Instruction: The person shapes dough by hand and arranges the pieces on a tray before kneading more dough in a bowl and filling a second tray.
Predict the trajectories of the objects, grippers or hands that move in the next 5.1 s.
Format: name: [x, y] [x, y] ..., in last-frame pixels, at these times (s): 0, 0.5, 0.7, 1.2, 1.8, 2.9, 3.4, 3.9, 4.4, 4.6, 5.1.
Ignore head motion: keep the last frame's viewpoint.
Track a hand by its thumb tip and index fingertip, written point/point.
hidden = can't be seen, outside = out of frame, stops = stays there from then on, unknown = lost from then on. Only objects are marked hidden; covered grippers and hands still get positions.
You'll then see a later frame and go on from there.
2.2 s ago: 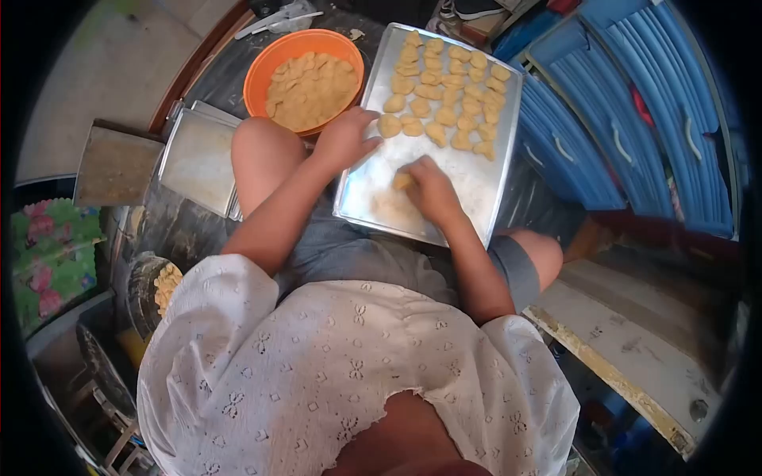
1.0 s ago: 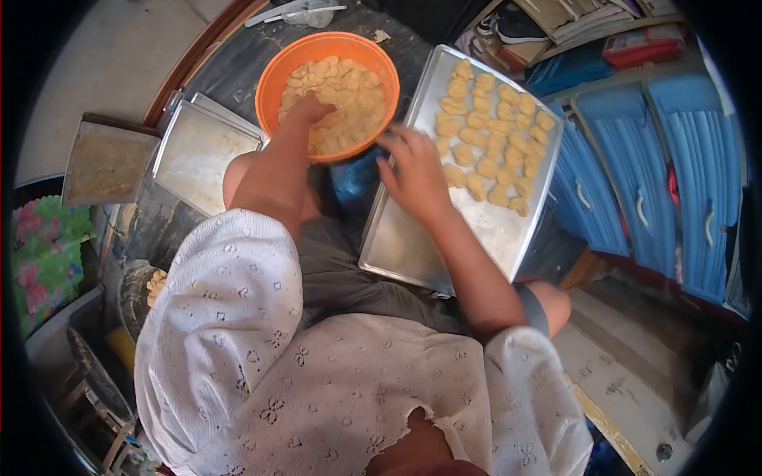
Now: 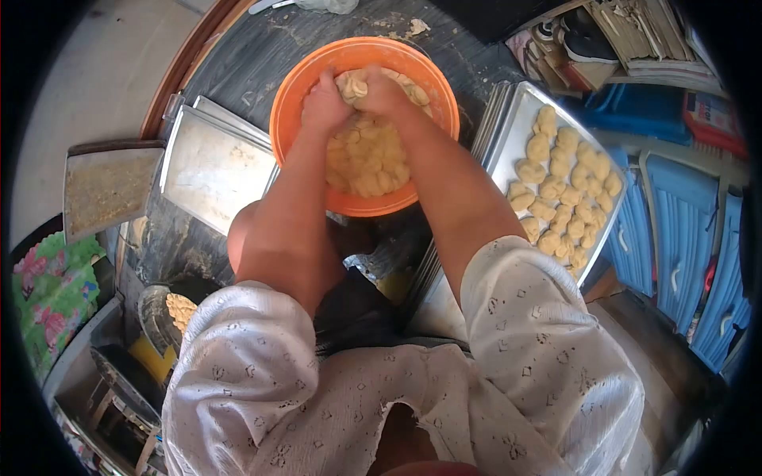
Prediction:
large handful of dough pieces: [352, 87] [352, 124] [353, 154] [360, 169] [358, 163] [513, 387] [509, 396] stops
left hand: [357, 101]/[337, 79] [352, 138]/[335, 104] [352, 164]/[355, 128] [358, 189]/[350, 138] [354, 158]/[357, 140] [479, 348]/[495, 323] [475, 316]/[480, 290] [507, 289]/[516, 275] [502, 285]/[509, 274] [524, 293]/[533, 282] [531, 293]/[534, 286]
right hand: [357, 109]/[361, 81] [357, 151]/[366, 101] [357, 182]/[360, 137] [358, 168]/[355, 140] [366, 149]/[368, 137] [508, 332]/[519, 314] [542, 304]/[549, 294] [521, 288]/[526, 279] [549, 298]/[553, 292] [547, 288]/[551, 283] [555, 309]/[563, 297]

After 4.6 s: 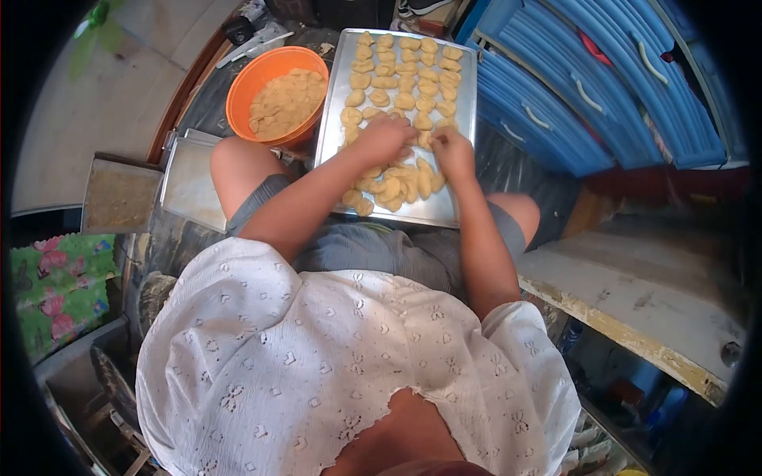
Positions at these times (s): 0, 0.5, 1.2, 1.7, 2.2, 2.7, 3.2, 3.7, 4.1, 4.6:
left hand: [408, 149]/[411, 137] [408, 141]/[407, 134] [352, 161]/[353, 148] [338, 167]/[346, 150] [348, 170]/[356, 160] [361, 171]/[374, 160] [391, 167]/[402, 160] [404, 171]/[412, 160] [396, 167]/[397, 154] [363, 125]/[368, 112]
right hand: [431, 140]/[434, 136] [443, 148]/[444, 135] [439, 159]/[440, 143] [389, 166]/[387, 154] [410, 158]/[406, 152] [421, 184]/[419, 173] [438, 168]/[438, 153] [449, 173]/[457, 165] [447, 169]/[451, 160] [409, 138]/[406, 130]

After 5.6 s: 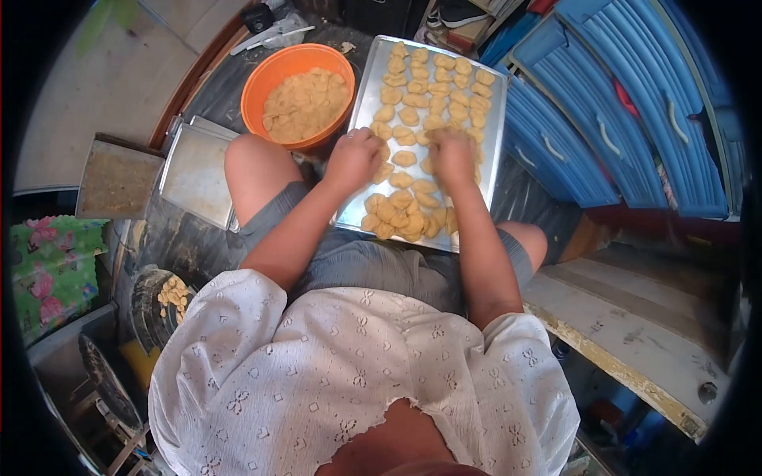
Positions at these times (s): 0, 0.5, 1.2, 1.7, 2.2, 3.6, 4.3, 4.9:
left hand: [375, 152]/[379, 147] [382, 177]/[385, 171] [395, 178]/[403, 165] [422, 197]/[431, 190] [431, 172]/[440, 164] [384, 211]/[383, 201] [391, 195]/[396, 187] [392, 201]/[398, 191]
right hand: [434, 146]/[429, 135] [426, 171]/[422, 162] [438, 190]/[436, 174] [447, 191]/[448, 183] [481, 173]/[487, 160] [459, 209]/[459, 197] [442, 203]/[441, 195] [439, 208]/[441, 196]

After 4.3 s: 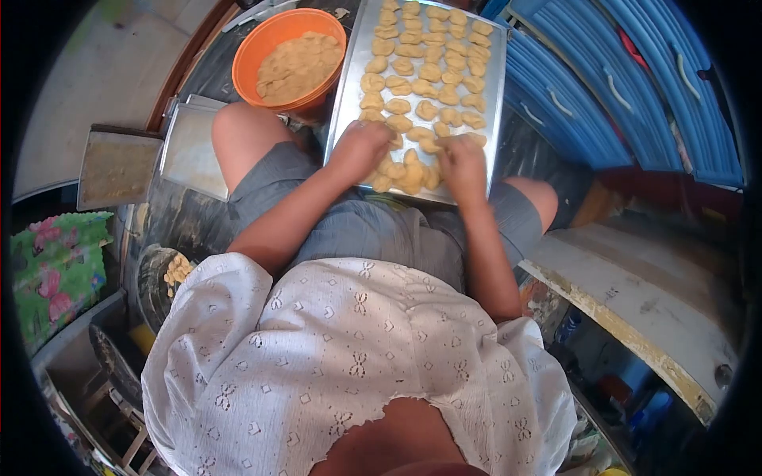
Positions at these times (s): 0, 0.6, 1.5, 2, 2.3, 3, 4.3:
left hand: [387, 146]/[391, 137] [388, 151]/[393, 141] [391, 147]/[390, 141] [359, 149]/[354, 141] [367, 148]/[365, 140] [380, 195]/[390, 175] [361, 166]/[360, 164]
right hand: [442, 151]/[439, 143] [439, 158]/[440, 145] [471, 165]/[466, 156] [391, 172]/[392, 162] [383, 183]/[387, 165] [395, 197]/[399, 172] [434, 174]/[445, 164]

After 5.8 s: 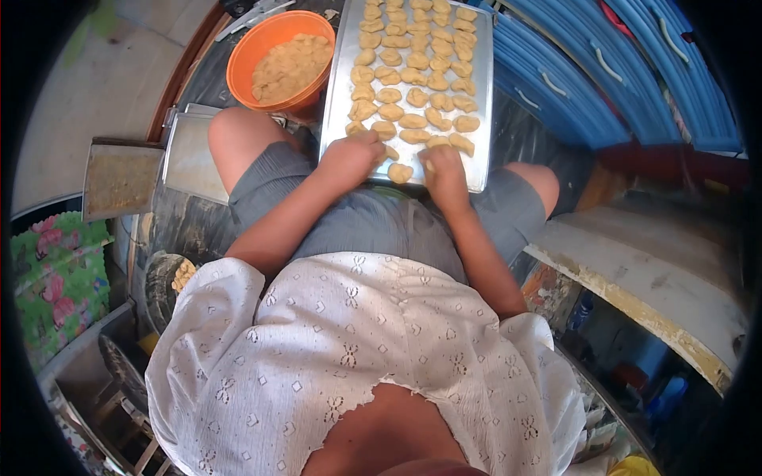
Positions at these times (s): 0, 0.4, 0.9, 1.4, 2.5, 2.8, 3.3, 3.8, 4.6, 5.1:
small handful of dough pieces: hidden hidden hidden hidden [372, 178] [364, 178] [366, 174] [362, 173] [361, 160] [289, 55]
rounded dough piece: hidden [449, 175] [467, 165] [461, 164] [461, 164] [461, 164] [461, 164] [461, 164] [461, 164] hidden
left hand: [373, 164]/[380, 154] [396, 177]/[401, 170] [433, 167]/[451, 159] [397, 169]/[406, 160] [364, 135]/[391, 152] [364, 145]/[379, 162] [366, 145]/[377, 162] [362, 141]/[374, 160] [360, 131]/[373, 151] [272, 46]/[299, 43]
right hand: [427, 163]/[423, 154] [441, 176]/[446, 161] [465, 168]/[480, 156] [479, 165]/[488, 156] [382, 167]/[385, 138] [467, 156]/[463, 138] [471, 121]/[469, 106] [469, 77]/[467, 62] [464, 43]/[464, 33] [281, 53]/[284, 31]

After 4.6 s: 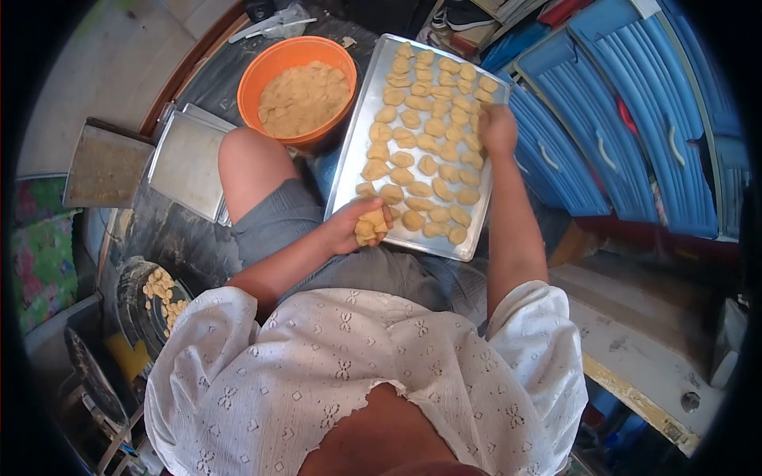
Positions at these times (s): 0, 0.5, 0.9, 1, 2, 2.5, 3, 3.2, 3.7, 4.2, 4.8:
empty metal baking tray: [190, 164] [190, 164] [190, 164] [190, 164] [193, 161] [190, 162] [186, 189] [181, 179] [96, 163] [289, 107] [418, 137]
small handful of dough pieces: [371, 226] [319, 100] hidden hidden hidden hidden hidden hidden hidden hidden hidden
left hand: [375, 197]/[384, 219] [301, 82]/[329, 86] [215, 72]/[250, 65] [183, 83]/[218, 71] [233, 177]/[228, 173] [228, 182]/[225, 178] [194, 194]/[191, 190] [172, 200]/[167, 197] [62, 291]/[59, 286] [226, 242]/[223, 226] [345, 141]/[341, 140]
right hand: [481, 114]/[483, 104] [316, 102]/[321, 74] [217, 57]/[234, 19] [191, 79]/[197, 38] [180, 213]/[183, 215] [177, 194]/[180, 191] [172, 153]/[208, 124] [162, 165]/[169, 124] [81, 170]/[105, 82] [393, 64]/[359, 48] [509, 158]/[498, 149]

